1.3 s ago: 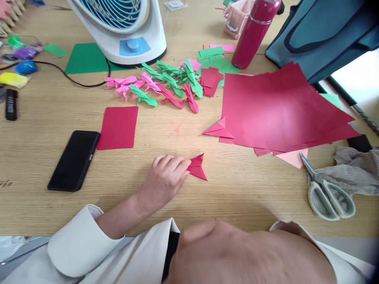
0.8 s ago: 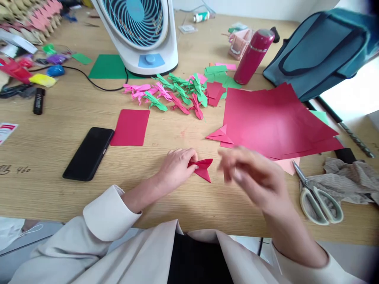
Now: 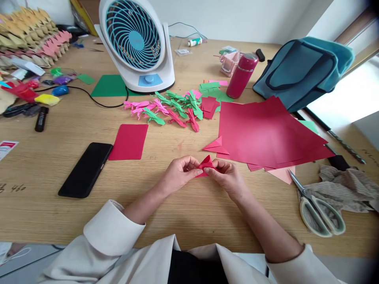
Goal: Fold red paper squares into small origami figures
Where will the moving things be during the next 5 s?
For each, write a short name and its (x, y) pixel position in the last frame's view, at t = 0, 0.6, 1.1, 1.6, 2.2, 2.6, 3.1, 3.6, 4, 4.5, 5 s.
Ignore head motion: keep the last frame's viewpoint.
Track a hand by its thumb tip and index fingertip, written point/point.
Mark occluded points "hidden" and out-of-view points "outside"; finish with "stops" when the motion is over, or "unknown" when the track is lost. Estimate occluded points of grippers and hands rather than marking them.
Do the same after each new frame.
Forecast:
folded red paper triangle: (205, 166) (204, 166) (203, 168) (206, 172) (206, 171) (206, 175) (206, 176) (205, 173) (201, 169) (198, 173) (196, 173)
left hand: (205, 170)/(200, 169) (205, 171)/(198, 177) (205, 172)/(200, 179) (204, 175)/(195, 182) (205, 175)/(202, 181) (204, 178)/(196, 185) (205, 175)/(197, 182) (204, 174)/(197, 178) (204, 170)/(199, 174) stops
right hand: (204, 169)/(208, 173) (204, 168)/(208, 171) (204, 169)/(207, 172) (207, 167)/(209, 175) (201, 176)/(205, 173) (203, 173)/(210, 175) (203, 173)/(209, 175) (216, 161)/(215, 165) (204, 172)/(207, 172) (200, 176)/(202, 177) (199, 176)/(203, 179)

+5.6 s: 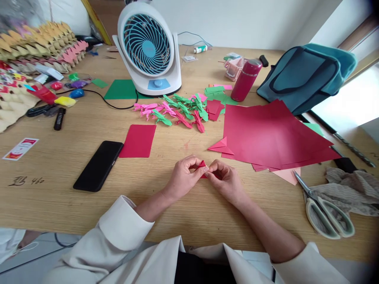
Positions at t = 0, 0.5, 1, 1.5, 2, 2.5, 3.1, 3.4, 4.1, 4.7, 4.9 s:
folded red paper triangle: (203, 169) (201, 173) (211, 163) (211, 167) (210, 166) (212, 167) (210, 166) (209, 166) (206, 168) (202, 167) (203, 167)
left hand: (208, 168)/(204, 172) (205, 162)/(204, 166) (207, 166)/(203, 169) (204, 163)/(201, 166) (201, 160)/(201, 164) (199, 165)/(201, 167) (202, 167)/(201, 168) (202, 163)/(199, 166) (205, 165)/(201, 166) (206, 168)/(204, 166) (203, 164)/(200, 165)
right hand: (205, 172)/(208, 175) (204, 174)/(208, 177) (213, 164)/(215, 166) (218, 160)/(219, 172) (213, 164)/(214, 165) (218, 171)/(219, 174) (216, 168)/(216, 167) (211, 168)/(210, 166) (207, 171)/(210, 171) (205, 172)/(209, 176) (205, 172)/(211, 176)

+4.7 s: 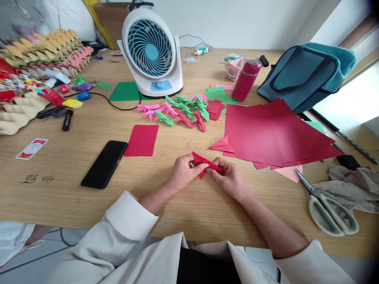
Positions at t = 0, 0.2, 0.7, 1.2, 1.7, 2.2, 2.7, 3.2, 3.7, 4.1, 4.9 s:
left hand: (208, 165)/(206, 164) (205, 161)/(202, 163) (202, 158)/(197, 162) (196, 153)/(195, 159) (193, 147)/(196, 159) (199, 153)/(194, 159) (191, 146)/(192, 157) (189, 147)/(194, 151) (199, 158)/(196, 161) (201, 157)/(194, 149) (198, 154)/(196, 159)
right hand: (206, 169)/(211, 173) (207, 169)/(212, 173) (207, 170)/(213, 174) (207, 170)/(213, 174) (207, 170)/(214, 173) (208, 168)/(212, 169) (213, 162)/(219, 171) (214, 160)/(220, 171) (212, 162)/(213, 162) (212, 163)/(214, 157) (210, 165)/(210, 167)

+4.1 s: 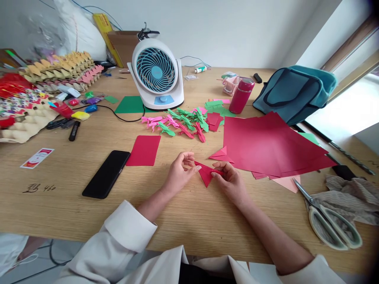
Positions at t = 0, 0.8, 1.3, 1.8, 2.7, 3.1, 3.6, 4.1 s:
folded red paper triangle: (206, 173) (204, 176) (204, 175) (205, 174) (205, 181) (201, 176) stops
left hand: (201, 167)/(195, 159) (199, 164)/(196, 169) (192, 158)/(195, 162) (198, 164)/(198, 165) (205, 175)/(207, 177) (201, 172)/(200, 176) (200, 168)/(197, 177) (203, 173)/(197, 176)
right hand: (213, 173)/(214, 167) (210, 175)/(210, 177) (212, 172)/(212, 176) (212, 171)/(212, 175) (210, 173)/(208, 176) (210, 174)/(207, 172) (215, 175)/(209, 173) (213, 180)/(205, 179)

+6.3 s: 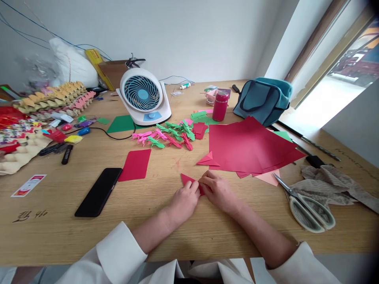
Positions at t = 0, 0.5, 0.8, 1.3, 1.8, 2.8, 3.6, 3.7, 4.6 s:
folded red paper triangle: (193, 185) (194, 185) (192, 183) (191, 183) (190, 185) (182, 184) (177, 174) (170, 170) (166, 167)
left hand: (196, 194)/(198, 192) (192, 195)/(200, 187) (196, 192)/(198, 182) (196, 195)/(194, 180) (196, 195)/(194, 181) (207, 215)/(200, 182) (195, 193)/(193, 176) (191, 186)/(188, 171) (190, 177)/(192, 166)
right hand: (202, 184)/(198, 187) (202, 183)/(198, 186) (203, 181)/(198, 182) (205, 177)/(200, 176) (203, 180)/(199, 175) (205, 177)/(200, 175) (217, 168)/(214, 167) (217, 166)/(215, 163) (211, 163)/(213, 159)

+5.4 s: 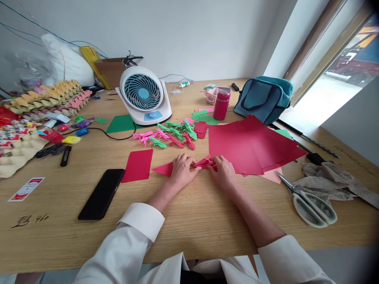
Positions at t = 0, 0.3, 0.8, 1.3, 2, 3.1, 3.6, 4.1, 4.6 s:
folded red paper triangle: (204, 163) (204, 162) (192, 185) (191, 181) (195, 180) (197, 183) (197, 184) (197, 182) (198, 187)
left hand: (198, 167)/(195, 164) (195, 165)/(194, 165) (184, 181)/(181, 184) (187, 176)/(188, 178) (196, 198)/(198, 178) (200, 203)/(201, 181) (202, 209)/(202, 184) (202, 217)/(205, 188) (201, 206)/(203, 184)
right hand: (210, 165)/(209, 162) (211, 163)/(209, 160) (203, 184)/(196, 182) (201, 185)/(194, 183) (213, 171)/(207, 171) (203, 182)/(201, 180) (203, 188)/(199, 178) (210, 184)/(205, 173) (209, 184)/(209, 184)

